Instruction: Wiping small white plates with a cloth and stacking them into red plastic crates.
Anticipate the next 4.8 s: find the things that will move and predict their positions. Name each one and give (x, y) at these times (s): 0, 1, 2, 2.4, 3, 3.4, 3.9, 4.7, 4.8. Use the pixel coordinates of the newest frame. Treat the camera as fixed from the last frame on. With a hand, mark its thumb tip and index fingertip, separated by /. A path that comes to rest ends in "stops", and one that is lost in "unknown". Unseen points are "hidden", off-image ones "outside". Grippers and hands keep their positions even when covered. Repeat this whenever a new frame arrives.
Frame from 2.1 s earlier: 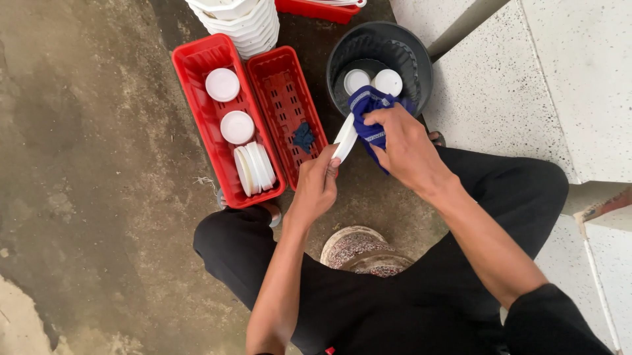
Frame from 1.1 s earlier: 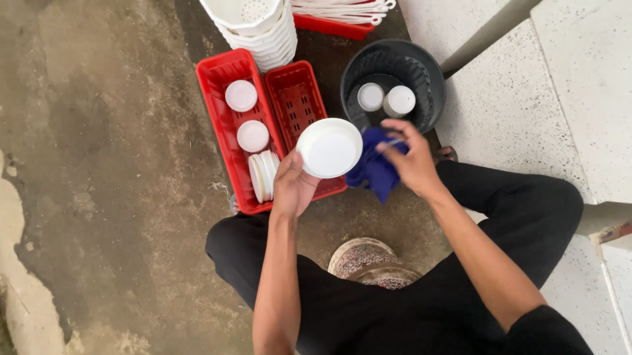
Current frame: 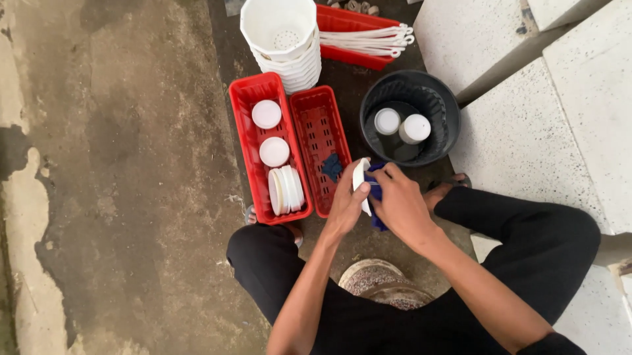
blue and teal cloth: (376, 195) (400, 168) (361, 169) (354, 176) (347, 156) stops
small white plate: (360, 185) (289, 156) hidden hidden hidden hidden hidden hidden hidden
small white plate: hidden hidden hidden hidden (412, 133) (392, 140) (388, 121) (385, 122) (383, 123)
stack of small white plates: (415, 129) (415, 129) (415, 129) (415, 129) (415, 129) (405, 130) (406, 106) (417, 115) (415, 125)
left hand: (369, 181)/(368, 156) (304, 152)/(270, 145) (356, 174)/(351, 168) (355, 186)/(334, 161) (398, 144)/(387, 135) (402, 136)/(378, 131) (405, 116)/(386, 119) (384, 111)/(383, 116) (391, 118)/(382, 119)
right hand: (371, 195)/(372, 176) (397, 157)/(399, 155) (363, 162)/(362, 153) (374, 171)/(374, 165) (402, 153)/(406, 146) (407, 140)/(409, 140) (403, 124)/(408, 114) (408, 124)/(421, 118) (398, 144)/(419, 127)

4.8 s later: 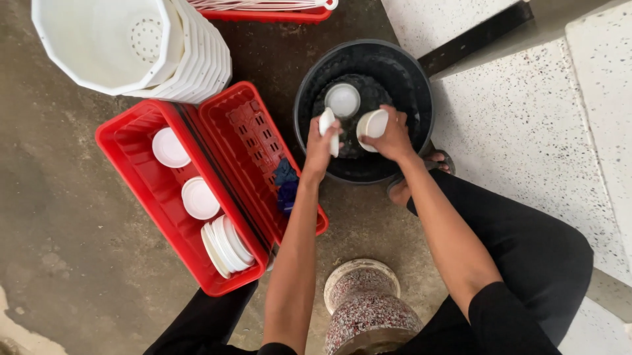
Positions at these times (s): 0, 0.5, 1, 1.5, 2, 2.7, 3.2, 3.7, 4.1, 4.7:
blue and teal cloth: (287, 196) (287, 196) (272, 208) (298, 229) (331, 195) (350, 216) (410, 252) (359, 176) (369, 193) (398, 222)
small white plate: (330, 130) (350, 145) (303, 150) (276, 162) (286, 203) stops
stack of small white plates: (372, 129) (365, 137) (330, 150) stops
left hand: (339, 123)/(331, 116) (364, 170)/(351, 128) (280, 139)/(296, 119) (254, 161)/(266, 150) (286, 189)/(303, 186) (354, 191)/(360, 196) (403, 215)/(419, 212) (357, 136)/(357, 110) (383, 163)/(421, 165) (395, 156)/(423, 184)
right hand: (358, 142)/(382, 108) (364, 153)/(376, 123) (286, 218)/(284, 211) (306, 232)/(309, 223) (360, 185)/(356, 158) (338, 210)/(343, 172) (373, 244)/(380, 232) (375, 171)/(385, 145) (351, 167)/(376, 169) (363, 221)/(354, 180)

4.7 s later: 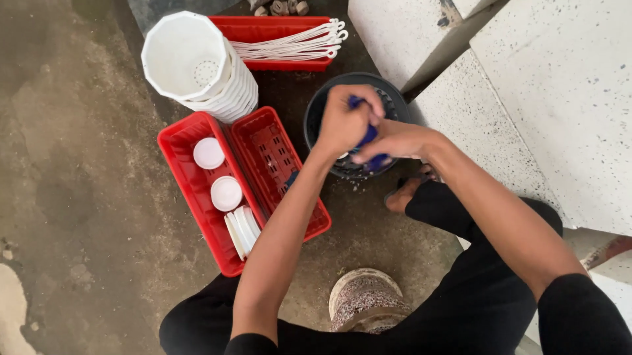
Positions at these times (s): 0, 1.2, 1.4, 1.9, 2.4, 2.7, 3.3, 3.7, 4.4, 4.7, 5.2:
blue and teal cloth: (368, 133) (386, 76) (387, 89) (353, 136) (368, 126) (377, 134) (342, 159) (351, 161) (345, 161) (351, 155) (331, 203)
small white plate: (297, 200) (297, 200) (297, 200) (297, 200) (297, 200) (297, 200) (297, 200) (297, 200) (312, 207) (302, 189) (292, 221)
left hand: (368, 105)/(385, 115) (380, 75)/(393, 80) (382, 85)/(393, 93) (337, 133)/(347, 127) (362, 123)/(367, 128) (370, 127)/(377, 132) (311, 150)/(315, 142) (304, 211)/(289, 198) (305, 211)/(305, 209) (302, 201)/(299, 199) (325, 207)/(310, 172)
right hand: (353, 167)/(347, 146) (367, 116)/(381, 116) (373, 131)/(370, 133) (356, 150)/(354, 131) (356, 147)/(378, 143) (360, 162)/(376, 158) (346, 171)/(348, 145) (349, 160)/(348, 155) (349, 161)/(348, 156) (350, 157)/(352, 146) (329, 228)/(330, 194)

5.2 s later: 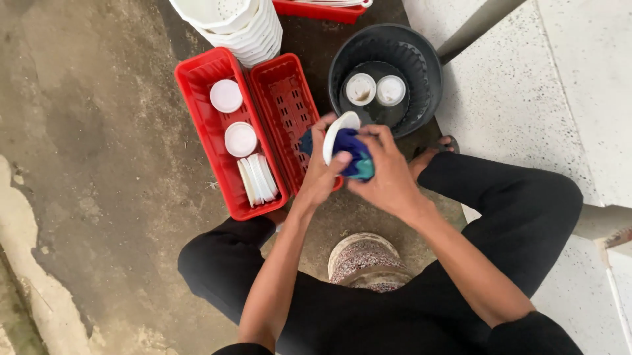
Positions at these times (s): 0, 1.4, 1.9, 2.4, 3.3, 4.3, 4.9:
blue and teal cloth: (354, 155) (352, 195) (332, 189) (338, 179) (357, 176) (370, 193) (370, 183)
small white plate: (339, 135) (314, 175) (312, 183) (307, 184) (303, 242) hidden outside
left hand: (351, 154)/(337, 119) (321, 148)/(338, 140) (308, 145)/(336, 150) (301, 151)/(329, 136) (319, 173)/(333, 135) (397, 205)/(392, 205) (365, 178)/(368, 159)
right hand: (348, 180)/(354, 145) (337, 184)/(342, 177) (330, 195)/(324, 173) (336, 173)/(335, 156) (367, 156)/(355, 148) (356, 178)/(366, 154) (372, 160)/(376, 154)

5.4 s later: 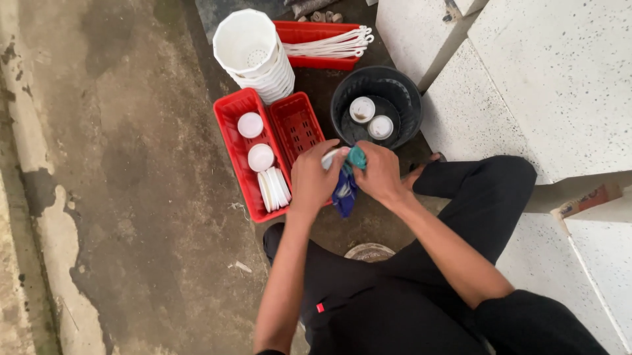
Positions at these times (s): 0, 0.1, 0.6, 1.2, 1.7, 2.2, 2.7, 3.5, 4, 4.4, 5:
blue and teal cloth: (349, 177) (349, 174) (355, 170) (352, 162) (352, 160) (357, 155) (356, 157) (354, 162) (358, 158) (351, 170) (366, 152)
small white plate: (333, 158) (342, 152) (344, 148) (342, 135) (338, 134) (339, 132) (339, 134) (337, 136) (342, 134) (338, 144) (349, 123)
left hand: (347, 150)/(340, 140) (351, 149)/(346, 142) (358, 148)/(354, 142) (348, 126)/(348, 123) (340, 130)/(345, 127) (335, 125)/(343, 121) (323, 132)/(335, 126) (337, 129)/(344, 131) (342, 129)/(350, 127) (341, 134)/(348, 132) (329, 122)/(344, 120)
right hand: (357, 161)/(357, 163) (353, 155)/(357, 158) (359, 156)/(368, 158) (352, 133)/(360, 147) (347, 131)/(356, 142) (357, 131)/(369, 148) (359, 136)/(368, 157) (351, 139)/(365, 154) (357, 135)/(367, 151) (354, 146)/(366, 161) (362, 126)/(366, 149)

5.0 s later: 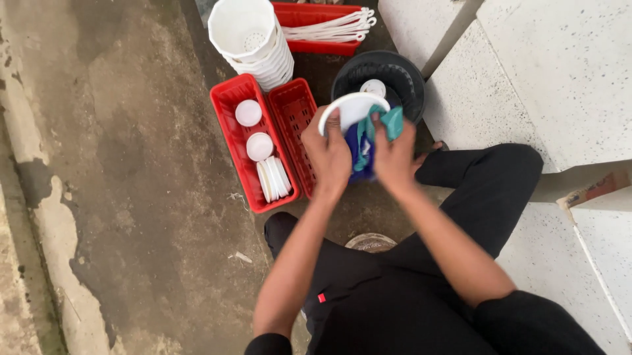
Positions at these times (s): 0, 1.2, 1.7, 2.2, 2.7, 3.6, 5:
blue and teal cloth: (369, 141) (355, 148) (356, 156) (357, 155) (380, 154) (343, 161) (356, 166)
small white plate: (352, 110) (347, 116) (343, 132) (337, 135) (335, 134) (337, 142) (330, 151)
left hand: (331, 109)/(347, 107) (324, 108)/(341, 111) (359, 129)/(359, 129) (344, 121)/(352, 110) (304, 130)/(320, 108) (306, 136)/(325, 119) (304, 142)/(332, 122)
right hand: (365, 113)/(370, 137) (365, 126)/(362, 134) (356, 133)/(367, 144) (357, 133)/(365, 146) (383, 120)/(379, 132) (361, 169)/(344, 162) (342, 191)/(337, 175)

